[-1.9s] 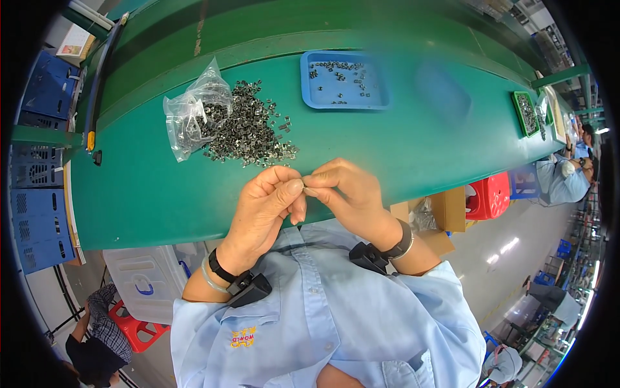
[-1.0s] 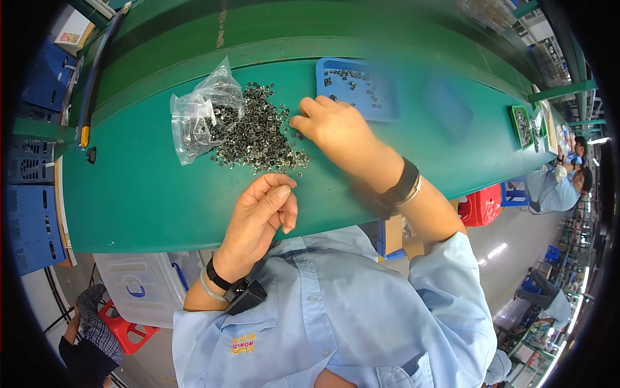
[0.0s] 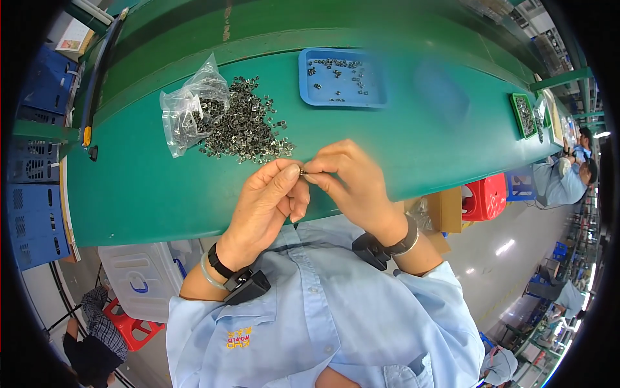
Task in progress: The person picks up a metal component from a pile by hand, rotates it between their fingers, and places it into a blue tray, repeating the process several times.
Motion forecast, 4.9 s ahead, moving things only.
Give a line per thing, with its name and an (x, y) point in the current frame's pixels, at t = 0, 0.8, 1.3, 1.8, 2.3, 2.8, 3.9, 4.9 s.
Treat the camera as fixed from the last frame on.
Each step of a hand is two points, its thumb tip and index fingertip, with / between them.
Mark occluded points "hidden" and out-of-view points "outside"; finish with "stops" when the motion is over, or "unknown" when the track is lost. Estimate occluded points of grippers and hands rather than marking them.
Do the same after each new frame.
left hand: (293, 168)/(304, 172) (293, 172)/(298, 178) (290, 172)/(297, 179) (290, 174)/(292, 180) (284, 163)/(300, 173) (247, 164)/(261, 167) (281, 165)/(295, 170) (284, 173)/(292, 179)
right hand: (310, 177)/(312, 166) (309, 183)/(310, 171) (308, 183)/(309, 174) (303, 184)/(305, 177) (309, 174)/(309, 166) (347, 85)/(348, 77) (302, 175)/(303, 163) (299, 184)/(300, 171)

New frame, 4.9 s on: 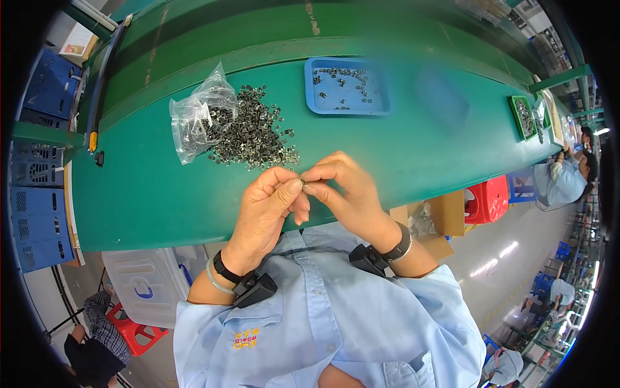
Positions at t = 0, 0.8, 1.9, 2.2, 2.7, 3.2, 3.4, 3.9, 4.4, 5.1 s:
small dark metal component: hidden hidden (290, 132) (291, 134) (305, 172) (308, 175) (306, 177) stops
left hand: (293, 180)/(301, 185) (292, 184)/(297, 190) (270, 174)/(281, 174) (269, 173)/(280, 173) (294, 170)/(305, 169) (298, 175)/(308, 176) (298, 176)/(304, 179) (296, 180)/(302, 185) (297, 175)/(301, 183) (294, 175)/(300, 181)
right hand: (307, 190)/(309, 177) (309, 195)/(310, 190) (312, 125)/(315, 117) (301, 141)/(304, 132) (310, 181)/(313, 165) (315, 185)/(318, 174) (313, 187)/(316, 177) stops

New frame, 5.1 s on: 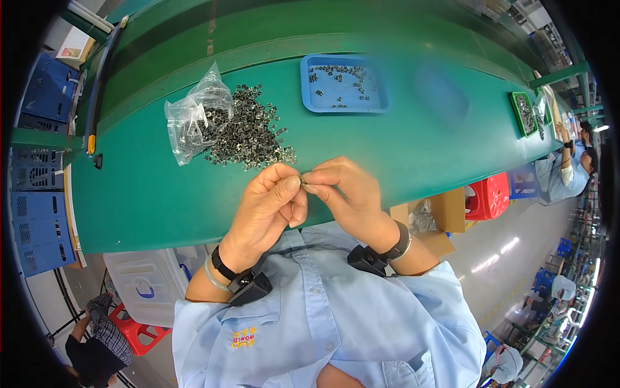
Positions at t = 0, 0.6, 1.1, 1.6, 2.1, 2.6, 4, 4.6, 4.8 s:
small dark metal component: hidden hidden hidden hidden (294, 164) (298, 171) (297, 176) (302, 178) (299, 182)
left hand: (290, 176)/(297, 181) (294, 173)/(301, 177) (296, 171)/(303, 174) (243, 157)/(254, 151) (266, 172)/(275, 169) (287, 166)/(298, 170) (290, 173)/(295, 177) (289, 175)/(298, 181) (286, 178)/(296, 184)
right hand: (309, 189)/(308, 180) (311, 183)/(311, 177) (311, 179)/(312, 174) (333, 98)/(338, 91) (303, 171)/(305, 161) (305, 178)/(306, 166) (304, 182)/(301, 171) (308, 185)/(307, 175) (307, 188)/(304, 180)

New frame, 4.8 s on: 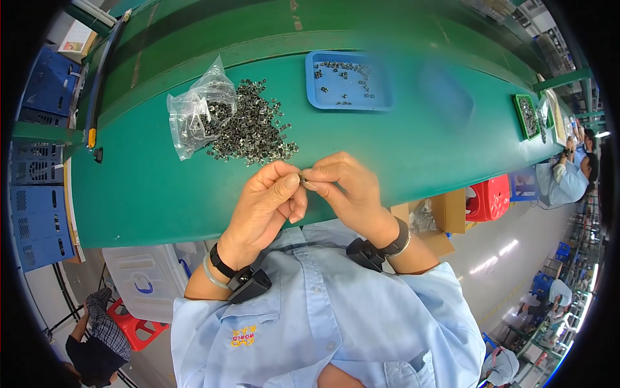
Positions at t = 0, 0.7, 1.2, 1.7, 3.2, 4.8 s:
left hand: (290, 174)/(299, 181) (289, 168)/(298, 175) (289, 166)/(294, 173) (289, 161)/(296, 170) (287, 199)/(287, 191) (294, 180)/(301, 183)
right hand: (310, 185)/(308, 177) (308, 179)/(307, 171) (305, 176)/(304, 169) (305, 174)/(305, 166) (308, 151)/(305, 141) (306, 187)/(307, 178)

